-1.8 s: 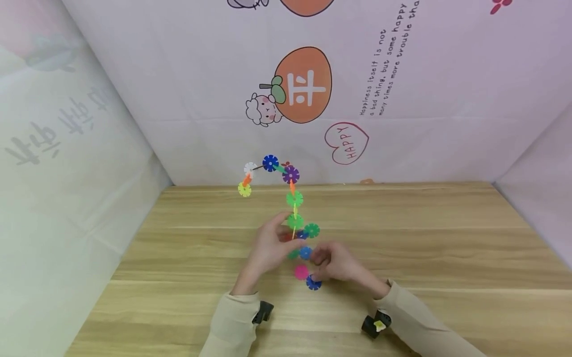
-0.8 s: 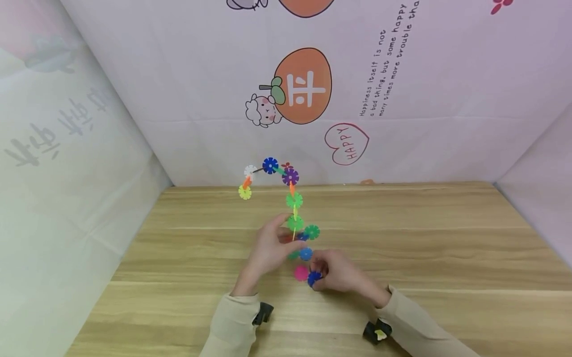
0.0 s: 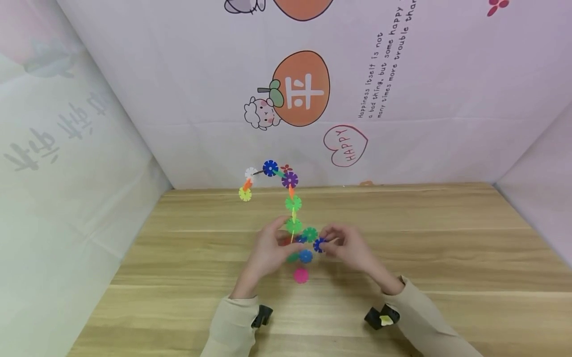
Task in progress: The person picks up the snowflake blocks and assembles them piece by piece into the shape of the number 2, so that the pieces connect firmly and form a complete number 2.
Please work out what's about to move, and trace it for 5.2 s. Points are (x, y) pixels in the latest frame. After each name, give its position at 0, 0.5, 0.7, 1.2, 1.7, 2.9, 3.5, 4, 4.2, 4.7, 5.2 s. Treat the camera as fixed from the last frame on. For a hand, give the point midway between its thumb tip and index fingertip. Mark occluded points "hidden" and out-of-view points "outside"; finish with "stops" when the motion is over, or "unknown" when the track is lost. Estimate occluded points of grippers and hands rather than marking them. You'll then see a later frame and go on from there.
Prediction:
multicolored snowflake block chain: (293, 204) (292, 205) (293, 205) (295, 207) (297, 208) (298, 199) (297, 197) (290, 195) (288, 193) (284, 192) (283, 191)
dark blue snowflake block: (319, 245) (325, 230) (326, 229) (324, 232) (324, 234) (324, 231) (325, 229) (319, 225) (317, 223) stops
left hand: (308, 231) (308, 231) (308, 230) (311, 237) (312, 239) (310, 232) (309, 231) (304, 229) (302, 228) (299, 226) (298, 225)
right hand: (326, 244) (332, 230) (333, 229) (330, 232) (329, 234) (329, 231) (330, 232) (332, 223) (328, 222) (313, 232) (305, 241)

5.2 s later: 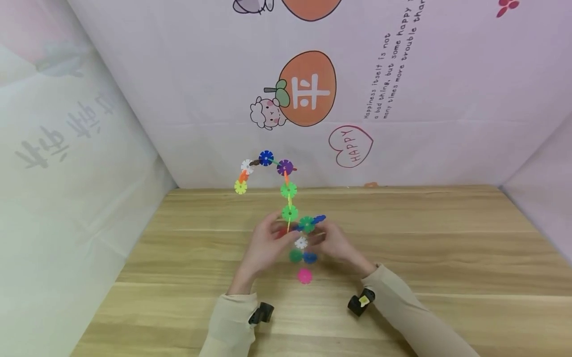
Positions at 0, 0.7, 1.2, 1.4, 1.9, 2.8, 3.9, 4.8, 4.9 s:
light blue snowflake block: (310, 258) (309, 254) (310, 255) (310, 255) (325, 238) (336, 220) (331, 217) (326, 213) (326, 213)
right hand: (310, 241) (312, 256) (312, 257) (313, 255) (332, 236) (344, 220) (343, 214) (320, 226) (316, 228)

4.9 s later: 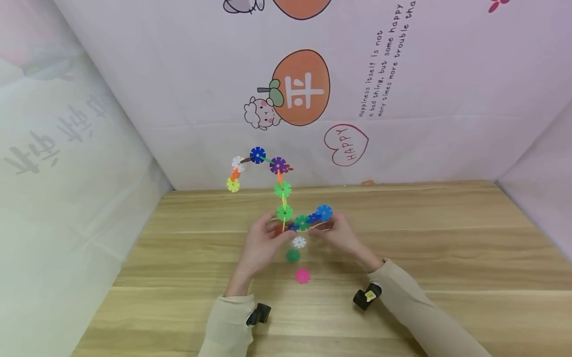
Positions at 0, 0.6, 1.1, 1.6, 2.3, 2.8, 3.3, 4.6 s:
white snowflake block: (299, 242) (299, 242) (297, 241) (298, 241) (301, 238) (314, 230) (336, 211) (331, 219)
right hand: (315, 228) (302, 234) (303, 239) (304, 243) (309, 239) (323, 228) (341, 213) (335, 219)

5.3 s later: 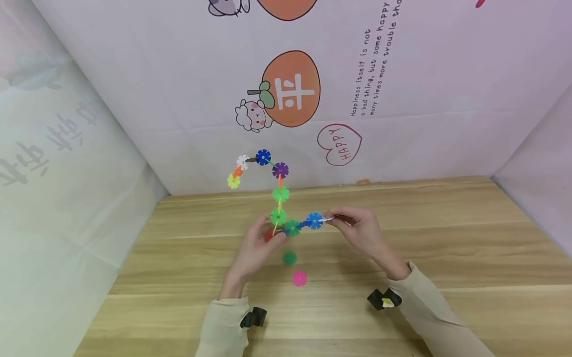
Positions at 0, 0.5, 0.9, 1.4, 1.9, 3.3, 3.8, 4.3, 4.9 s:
dark blue snowflake block: (304, 224) (303, 224) (302, 224) (301, 225) (300, 224) (296, 226) (293, 224) stops
light blue snowflake block: (315, 220) (314, 220) (313, 221) (312, 221) (310, 220) (307, 223) (304, 220) (300, 217) (299, 218)
white snowflake block: (326, 219) (325, 219) (325, 221) (324, 220) (322, 219) (317, 221) (317, 217) stops
right hand: (332, 219) (331, 219) (331, 221) (330, 221) (330, 221) (325, 224) (329, 218) (312, 254) (298, 279)

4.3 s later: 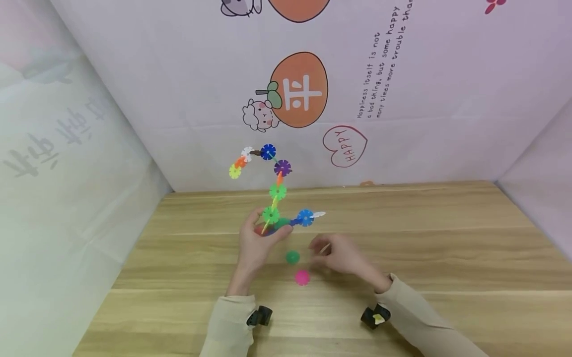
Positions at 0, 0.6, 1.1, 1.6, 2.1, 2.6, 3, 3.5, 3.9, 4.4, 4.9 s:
multicolored snowflake block chain: (278, 192) (278, 193) (279, 193) (279, 194) (280, 195) (285, 196) (287, 198) (288, 199) (287, 199) (296, 204) (292, 200)
dark blue snowflake block: (296, 221) (295, 222) (296, 222) (295, 223) (297, 224) (300, 227) (302, 228) (300, 228) (299, 226) (304, 231) (304, 228)
light blue snowflake block: (306, 217) (305, 218) (305, 218) (306, 219) (308, 220) (310, 223) stops
pink snowflake block: (302, 278) (300, 277) (303, 275) (317, 246) (340, 217) stops
left hand: (290, 220) (290, 220) (290, 220) (291, 221) (292, 222) (294, 225) (296, 225) stops
right hand: (316, 255) (302, 279) (305, 274) (323, 245) (346, 216) stops

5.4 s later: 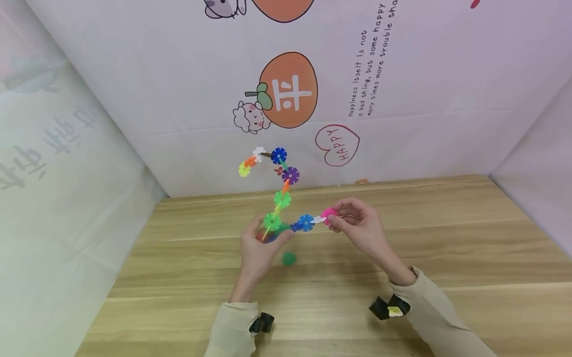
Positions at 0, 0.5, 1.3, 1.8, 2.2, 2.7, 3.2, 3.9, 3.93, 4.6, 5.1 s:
multicolored snowflake block chain: (282, 200) (275, 198) stops
dark blue snowflake block: (296, 227) (290, 224) stops
light blue snowflake block: (306, 223) (300, 219) stops
white snowflake block: (319, 219) (314, 215) (310, 214) (310, 214) (312, 214) (311, 215) (309, 214) (308, 214) (309, 214) (309, 215) (310, 218)
green snowflake block: (289, 259) (289, 259) (289, 259) (289, 259) (287, 258) (289, 256) (301, 245) (330, 215) (331, 213) stops
left hand: (292, 226) (286, 224) stops
right hand: (338, 214) (342, 210) (305, 237) (291, 249) (291, 256) (296, 256) (310, 244) (337, 216) stops

